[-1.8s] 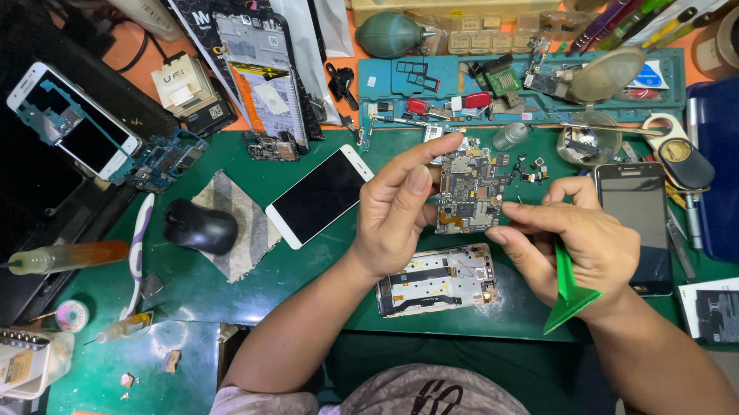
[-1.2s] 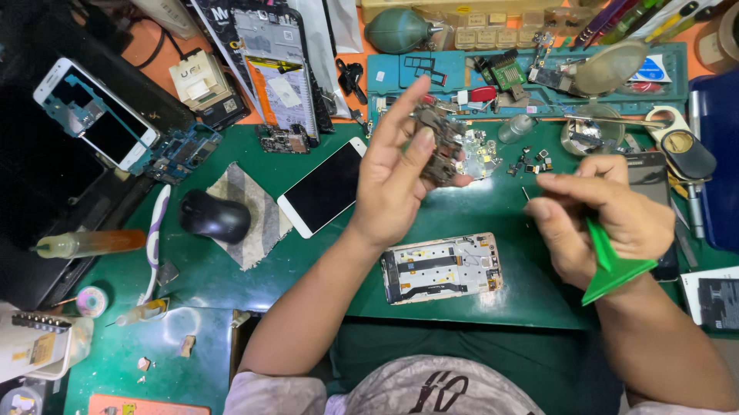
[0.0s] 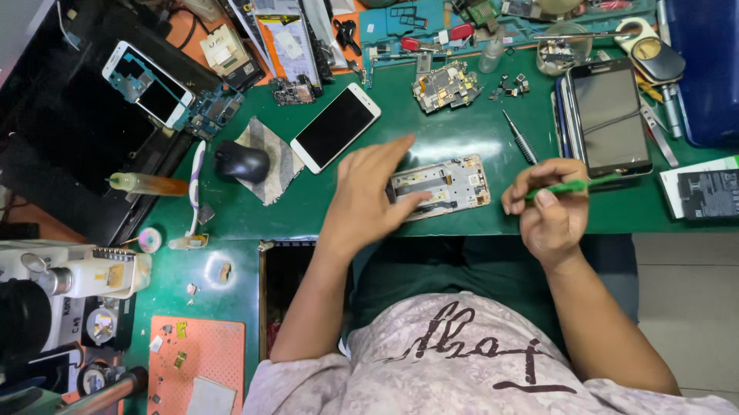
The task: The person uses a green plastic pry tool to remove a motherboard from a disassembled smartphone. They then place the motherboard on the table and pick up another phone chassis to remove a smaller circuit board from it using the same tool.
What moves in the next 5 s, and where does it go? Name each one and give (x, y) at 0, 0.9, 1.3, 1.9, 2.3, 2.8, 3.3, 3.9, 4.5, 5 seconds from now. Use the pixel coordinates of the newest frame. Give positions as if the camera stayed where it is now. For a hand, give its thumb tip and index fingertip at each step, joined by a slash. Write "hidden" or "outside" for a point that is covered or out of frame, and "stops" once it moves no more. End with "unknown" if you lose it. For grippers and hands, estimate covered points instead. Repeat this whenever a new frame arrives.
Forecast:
green plastic pry tool: (572, 187) (468, 177) (453, 168) (453, 168) (453, 168) (457, 156) (340, 133) stops
rose-gold phone chassis with black ribbon cables: (439, 188) (375, 199) (506, 164) (614, 120) (619, 125) stops
white smartphone body: (335, 127) (335, 127) (335, 127) (335, 127) (335, 127) (341, 124) (308, 150) (424, 144) (440, 139) (420, 148)
gold phone back cover: hidden hidden hidden hidden hidden hidden (304, 153) (429, 143) (447, 137) (474, 129)
red-capped precision screwdriver: (521, 139) (521, 139) (521, 139) (521, 139) (521, 139) (488, 155) (363, 137) (364, 128) stops
left hand: (429, 201)/(413, 139) (362, 210)/(365, 198) (501, 192)/(493, 166) (368, 160)/(362, 138) (364, 150)/(345, 117) (355, 148)/(320, 114) (266, 151)/(333, 132) (420, 156)/(425, 123) (460, 161)/(423, 112) (422, 141)/(429, 148)
right hand: (543, 189)/(541, 173) (470, 185)/(469, 166) (492, 216)/(537, 160) (573, 157)/(652, 126) (473, 180)/(501, 160) (484, 173)/(490, 170) (366, 169)/(369, 163) (438, 230)/(453, 167) (452, 201)/(456, 164) (499, 187)/(500, 152)

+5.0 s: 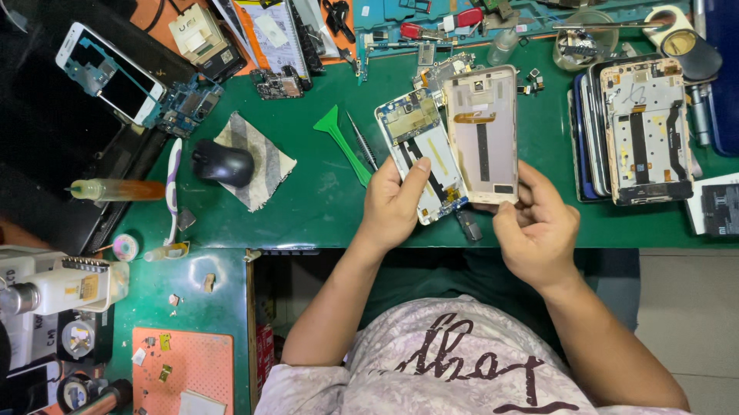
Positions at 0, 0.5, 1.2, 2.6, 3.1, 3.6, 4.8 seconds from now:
green plastic pry tool: (343, 145) (343, 145) (343, 145) (343, 145) (326, 141) (309, 138) (524, 60)
white smartphone body: (421, 156) (387, 153) (377, 150) (369, 62) (299, 47) (285, 48) (444, 113)
gold phone back cover: (483, 136) (485, 136) (478, 169) (457, 148) stops
small blue circuit board: (409, 115) (374, 120) (368, 112) (363, 18) outside outside (447, 67)
left hand: (425, 152)/(433, 159) (393, 165)/(400, 136) (364, 158)/(392, 118) (327, 34)/(392, 11) (234, 16)/outside (214, 16)/outside (406, 58)/(473, 35)
right hand: (508, 202)/(512, 163) (521, 190)/(531, 155) (537, 196)/(527, 166) (440, 119)/(450, 115) (323, 182)/(318, 180) (322, 181)/(334, 184) (526, 138)/(601, 4)

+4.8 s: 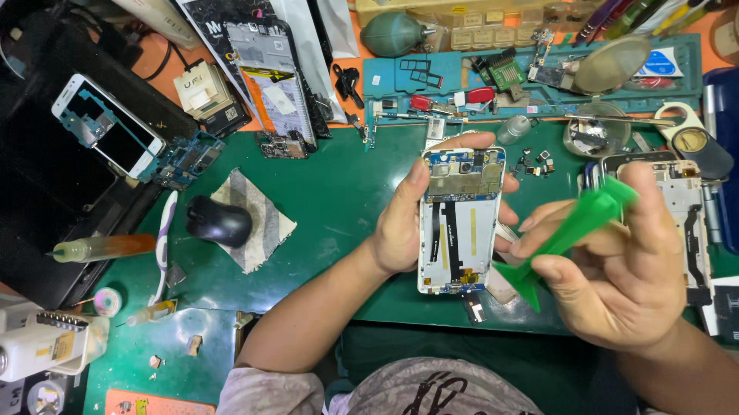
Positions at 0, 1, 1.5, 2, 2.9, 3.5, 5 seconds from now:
green plastic pry tool: (563, 240) (509, 267) (503, 239) (587, 226) (518, 276) (474, 336) (454, 338)
white smartphone body: (460, 220) (440, 239) (438, 242) (451, 244) (449, 242) (433, 222) (421, 230)
small blue circuit board: (464, 174) (451, 182) (455, 185) (467, 192) (470, 199) (438, 240) (422, 246)
left hand: (423, 167)/(492, 141) (408, 173)/(480, 149) (419, 175)/(488, 157) (425, 174)/(499, 158) (425, 176)/(501, 165) (387, 178)/(470, 136) (413, 193)/(471, 142)
right hand: (549, 269)/(642, 173) (481, 240)/(475, 210) (483, 223)/(476, 201) (581, 203)/(552, 211) (473, 234)/(517, 188) (475, 264)/(470, 238) (457, 305)/(441, 283)

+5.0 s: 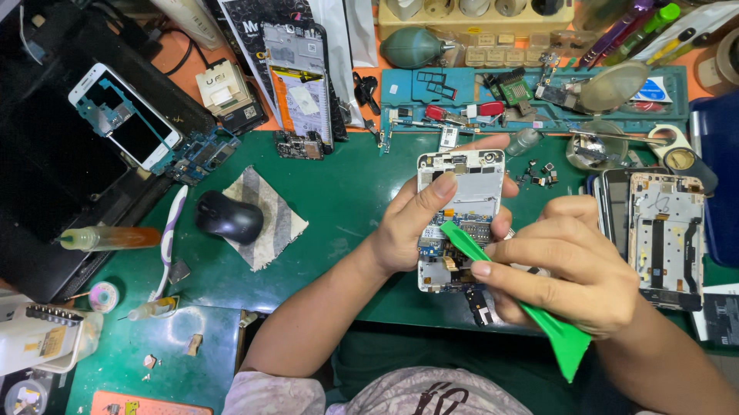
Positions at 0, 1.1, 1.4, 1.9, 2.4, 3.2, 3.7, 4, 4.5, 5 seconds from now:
green plastic pry tool: (520, 297) (553, 291) (612, 306) (616, 272) (603, 265) (558, 238) (619, 229) (614, 274) (527, 280) (567, 232)
white smartphone body: (460, 217) (467, 206) (428, 243) (399, 250) (378, 237) (403, 220) stops
small blue circuit board: (457, 234) (487, 213) (513, 211) (505, 201) (504, 188) (465, 222) (476, 209) (476, 195) (470, 196) (482, 219)
left hand: (453, 181)/(502, 141) (432, 153)/(490, 128) (452, 189)/(449, 201) (430, 211)/(421, 199) (391, 193)/(384, 187) (441, 177)/(477, 212) (468, 193)/(512, 174) (454, 187)/(502, 148) (444, 193)/(502, 151) (475, 211)/(511, 163)
right hand: (491, 288)/(475, 268) (526, 230)/(515, 200) (539, 234)/(553, 216) (521, 229)/(546, 204) (511, 228)/(542, 189) (494, 220)/(507, 188) (593, 207)/(561, 177) (620, 308)/(578, 226) (486, 249)/(488, 234) (508, 219)/(512, 199)

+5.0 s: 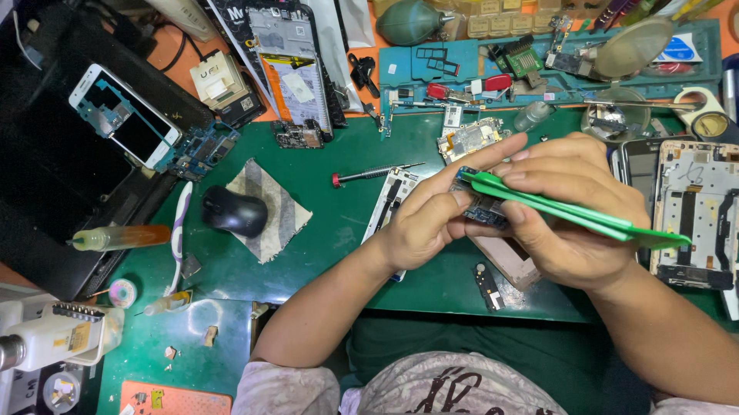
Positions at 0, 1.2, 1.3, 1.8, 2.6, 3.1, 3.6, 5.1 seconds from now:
green plastic pry tool: (572, 212) (570, 192) (574, 180) (592, 185) (574, 138) (675, 156) (574, 205) (547, 251)
small blue circuit board: (483, 202) (480, 209) (483, 211) (492, 204) (482, 191) (471, 180) (451, 149) (492, 155)
left hand: (474, 194)/(513, 140) (470, 191)/(507, 145) (474, 194)/(509, 145) (484, 196)/(512, 136) (473, 188)/(504, 129) (472, 179)/(494, 120) (453, 155)/(464, 119) (472, 176)/(479, 150)
right hand: (509, 201)/(512, 179) (509, 190)/(509, 177) (519, 186)/(516, 170) (543, 191)/(522, 179) (574, 153)/(587, 159) (634, 141)/(588, 139) (518, 196)/(524, 169) (503, 211)/(501, 182)

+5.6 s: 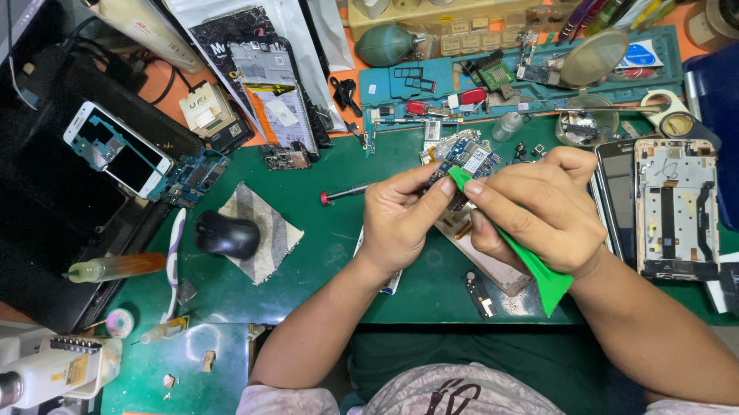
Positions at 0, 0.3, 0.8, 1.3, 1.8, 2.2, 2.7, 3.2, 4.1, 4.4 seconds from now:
green plastic pry tool: (520, 250) (501, 254) (551, 213) (528, 196) (585, 165) (581, 160) (572, 168) (570, 177) (546, 184) (547, 185)
small blue circuit board: (465, 165) (466, 165) (462, 167) (472, 160) (465, 162) (464, 168) (486, 190) (488, 190) (467, 190) (468, 189)
left hand: (449, 187)/(455, 166) (446, 185)/(449, 167) (452, 183)/(455, 160) (456, 183)/(455, 165) (440, 172)/(445, 161) (446, 171)/(450, 158) (483, 219)/(475, 158) (484, 224)/(476, 164) (462, 223)/(452, 159) (465, 227)/(453, 159)
right hand: (476, 211)/(469, 186) (461, 220)/(457, 190) (523, 189)/(515, 169) (473, 177)/(490, 167) (546, 137)/(554, 140) (536, 141)/(543, 132) (508, 166)/(522, 147) (506, 176)/(523, 155) (489, 220)/(512, 159) (490, 221)/(511, 159)

